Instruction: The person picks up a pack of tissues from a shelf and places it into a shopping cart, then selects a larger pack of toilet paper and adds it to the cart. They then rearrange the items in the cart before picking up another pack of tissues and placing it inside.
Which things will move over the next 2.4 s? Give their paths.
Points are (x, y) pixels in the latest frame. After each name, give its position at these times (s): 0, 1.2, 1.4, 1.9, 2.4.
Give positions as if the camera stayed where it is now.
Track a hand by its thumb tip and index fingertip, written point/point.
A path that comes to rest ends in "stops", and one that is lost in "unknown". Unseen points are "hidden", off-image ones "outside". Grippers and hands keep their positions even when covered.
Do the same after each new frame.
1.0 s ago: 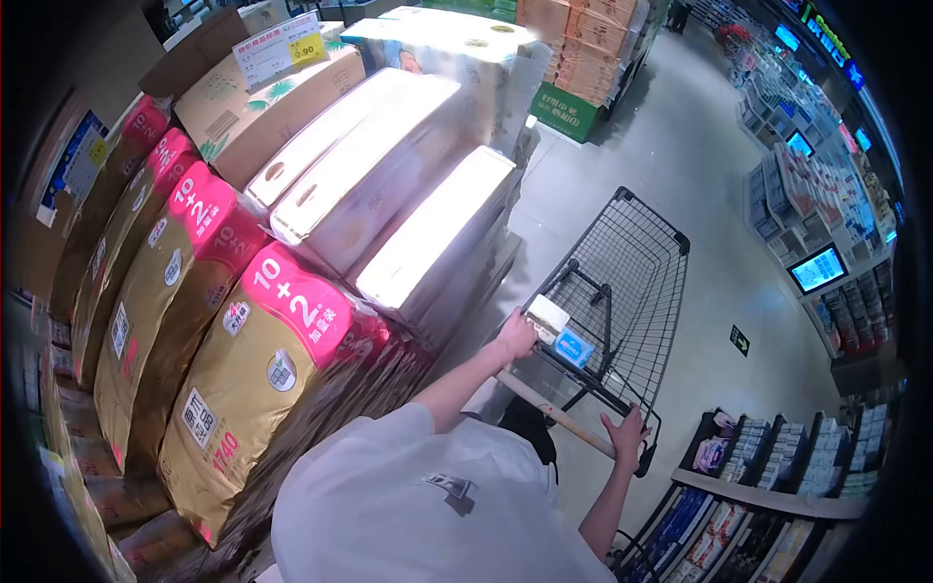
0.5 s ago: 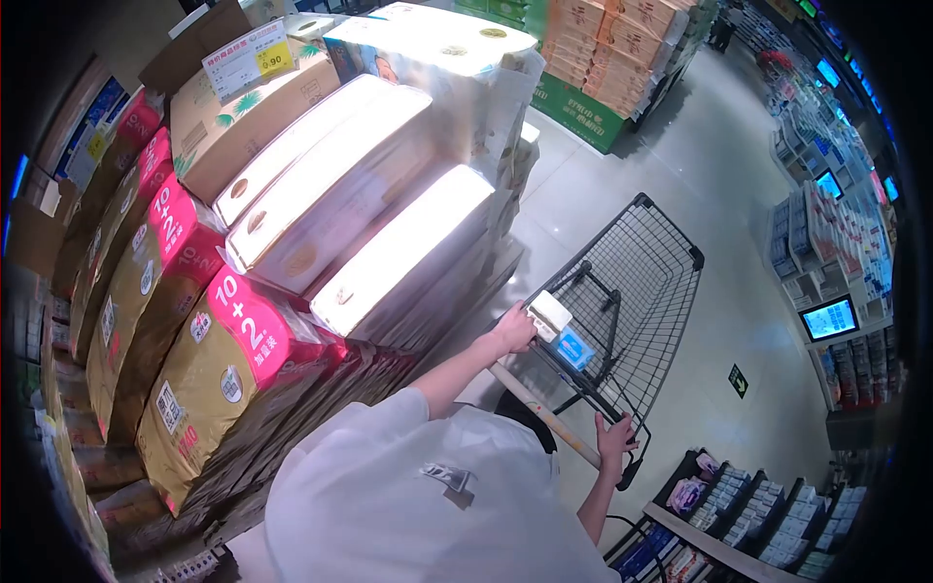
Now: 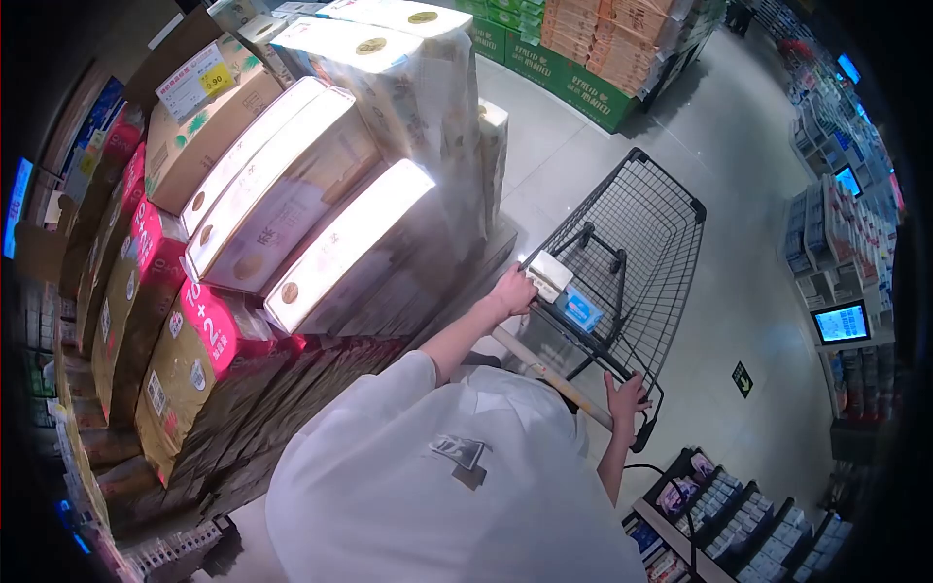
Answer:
black wire shopping cart: (608, 281) (636, 173) (635, 158) (626, 136) (603, 108)
left hand: (531, 307)/(526, 295) (586, 215)/(588, 207) (586, 201)/(591, 193) (591, 181)/(591, 169) (588, 154)/(582, 148)
right hand: (605, 376)/(635, 374) (662, 253)/(681, 249) (666, 234)/(682, 230) (665, 207)/(677, 198) (655, 167)/(663, 158)

